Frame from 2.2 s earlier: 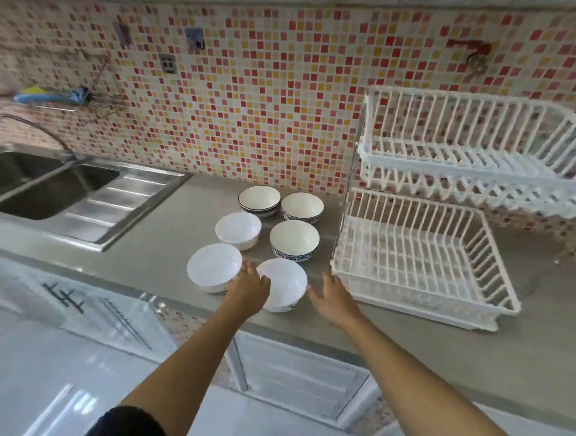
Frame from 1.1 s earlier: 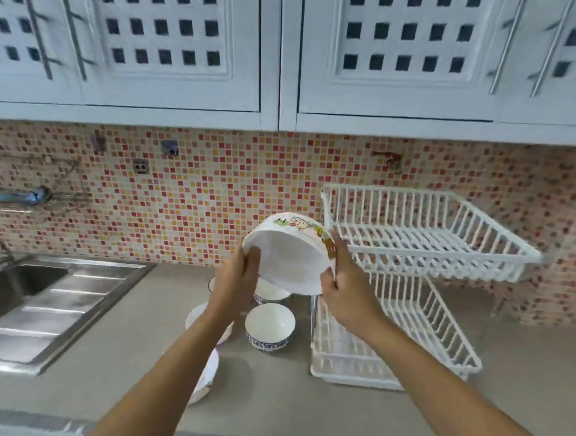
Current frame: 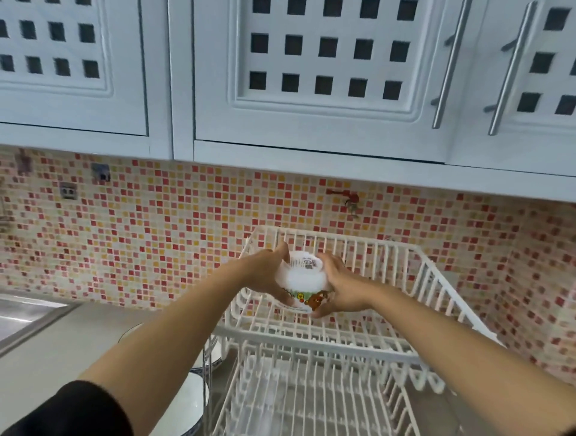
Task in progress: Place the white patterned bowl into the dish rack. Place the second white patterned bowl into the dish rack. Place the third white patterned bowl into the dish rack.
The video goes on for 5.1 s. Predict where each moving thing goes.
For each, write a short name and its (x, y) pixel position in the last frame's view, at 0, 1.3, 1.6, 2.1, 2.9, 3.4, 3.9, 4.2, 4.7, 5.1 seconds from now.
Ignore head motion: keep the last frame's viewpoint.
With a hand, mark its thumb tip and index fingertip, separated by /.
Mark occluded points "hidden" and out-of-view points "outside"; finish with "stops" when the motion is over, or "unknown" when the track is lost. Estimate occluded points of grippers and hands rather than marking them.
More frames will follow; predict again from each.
white bowl with cartoon print: (303, 281) (292, 291) (292, 291) (292, 291) (292, 291) (292, 291) hidden hidden hidden hidden
white bowl with cartoon print: outside outside outside outside (289, 231) (297, 276) (282, 283) stops
white bowl with cartoon print: (94, 401) (94, 401) (94, 401) (94, 401) (94, 401) (94, 401) (94, 401) (94, 401) (97, 397) (81, 374)
left hand: (294, 305)/(288, 260) (6, 372)/(3, 361) outside outside (293, 245)/(289, 206) (293, 294)/(290, 256) (242, 230)/(237, 206) (122, 254)/(120, 247) (65, 390)/(60, 392) (30, 397)/(38, 388)
right hand: (309, 316)/(313, 250) (57, 378)/(99, 353) outside (54, 356)/(78, 324) (321, 268)/(321, 212) (318, 307)/(309, 261) (276, 249)/(256, 207) (144, 275)/(150, 249) (117, 383)/(138, 373) (102, 365)/(117, 352)

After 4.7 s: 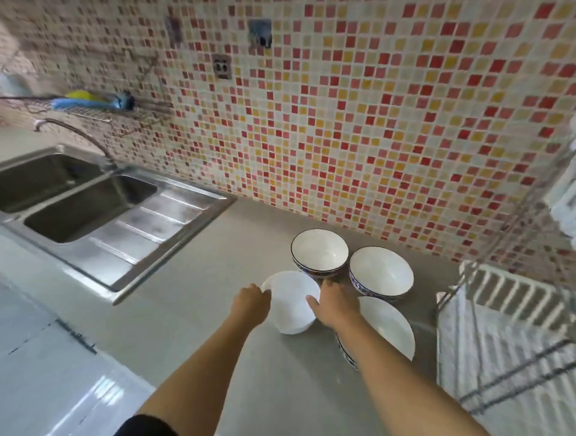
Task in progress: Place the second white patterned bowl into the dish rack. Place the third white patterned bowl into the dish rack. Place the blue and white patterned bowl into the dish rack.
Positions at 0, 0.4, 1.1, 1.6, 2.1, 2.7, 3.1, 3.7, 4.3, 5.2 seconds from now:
white bowl with cartoon print: (291, 301) (277, 279) outside outside outside outside outside stops
blue and white floral bowl: (383, 333) (383, 333) (383, 333) (383, 333) (383, 333) (383, 333) (383, 333) (375, 335) (345, 304) hidden
left hand: (266, 291)/(258, 289) (242, 293)/(243, 284) unknown
right hand: (311, 295)/(325, 287) (302, 278)/(310, 265) unknown

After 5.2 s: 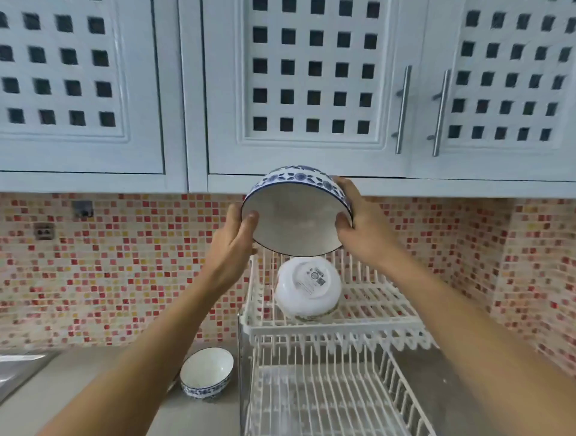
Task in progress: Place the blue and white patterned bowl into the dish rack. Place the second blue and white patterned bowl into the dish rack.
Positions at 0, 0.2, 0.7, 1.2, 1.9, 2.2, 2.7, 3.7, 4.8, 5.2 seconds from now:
blue and white floral bowl: (296, 211) (367, 215) (406, 245) (384, 270) (378, 288) (375, 296) stops
blue and white floral bowl: (207, 372) (207, 372) (207, 372) (207, 372) (207, 372) (207, 372) (207, 372) (209, 369) (146, 263) (245, 213)
left hand: (259, 211)/(267, 203) (330, 205)/(339, 201) (406, 263)/(386, 233) (381, 292)/(366, 245) (376, 314)/(358, 268) (352, 249)/(360, 228) (160, 270)/(169, 261) (180, 383)/(178, 387) (106, 248)/(112, 239) (208, 195)/(210, 200)
right hand: (345, 216)/(331, 175) (403, 229)/(394, 183) (431, 273)/(415, 223) (402, 288)/(386, 251) (401, 309)/(385, 271) (391, 257)/(371, 240) (215, 266)/(206, 250) (215, 365)/(222, 387) (174, 267)/(185, 252) (285, 232)/(277, 206)

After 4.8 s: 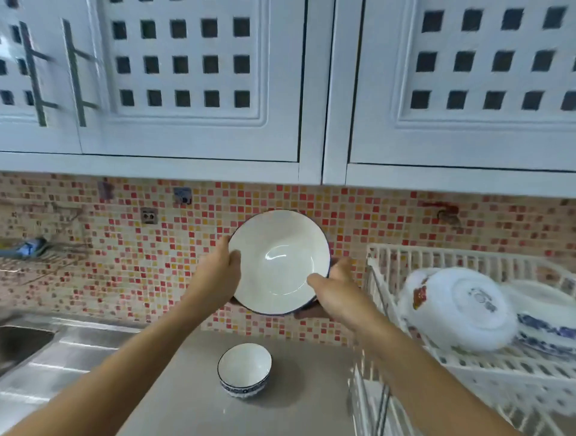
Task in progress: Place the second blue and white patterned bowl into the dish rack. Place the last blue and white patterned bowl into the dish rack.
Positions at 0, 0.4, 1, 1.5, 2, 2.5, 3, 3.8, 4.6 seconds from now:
blue and white floral bowl: (278, 263) (437, 215) outside outside outside outside (560, 311) stops
blue and white patterned bowl: (245, 369) (245, 369) (245, 369) (245, 369) (245, 369) (245, 369) (245, 369) (245, 369) (243, 349)
left hand: (241, 244)/(241, 233) (391, 190)/(383, 195) outside outside/(572, 249) outside/(539, 269) (567, 332)/(528, 270) (435, 239)/(417, 240) (227, 329)/(217, 331) (220, 358)/(213, 347)
right hand: (315, 272)/(324, 255) (483, 244)/(468, 208) outside outside outside/(556, 259) outside/(550, 269) (468, 260)/(447, 233) (272, 327)/(285, 324) (261, 361)/(264, 354)

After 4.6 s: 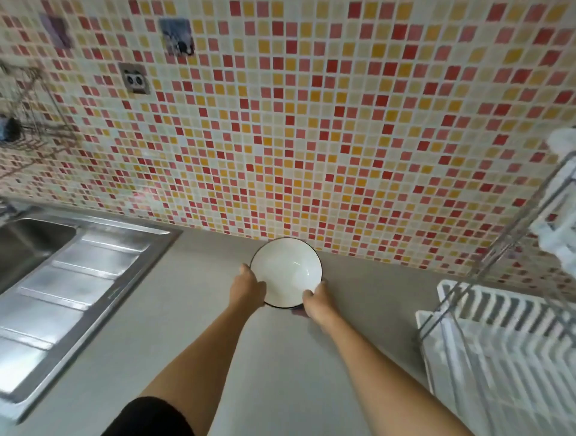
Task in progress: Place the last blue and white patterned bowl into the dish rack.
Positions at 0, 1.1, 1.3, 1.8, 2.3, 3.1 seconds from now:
blue and white patterned bowl: (285, 272) hidden hidden hidden outside outside

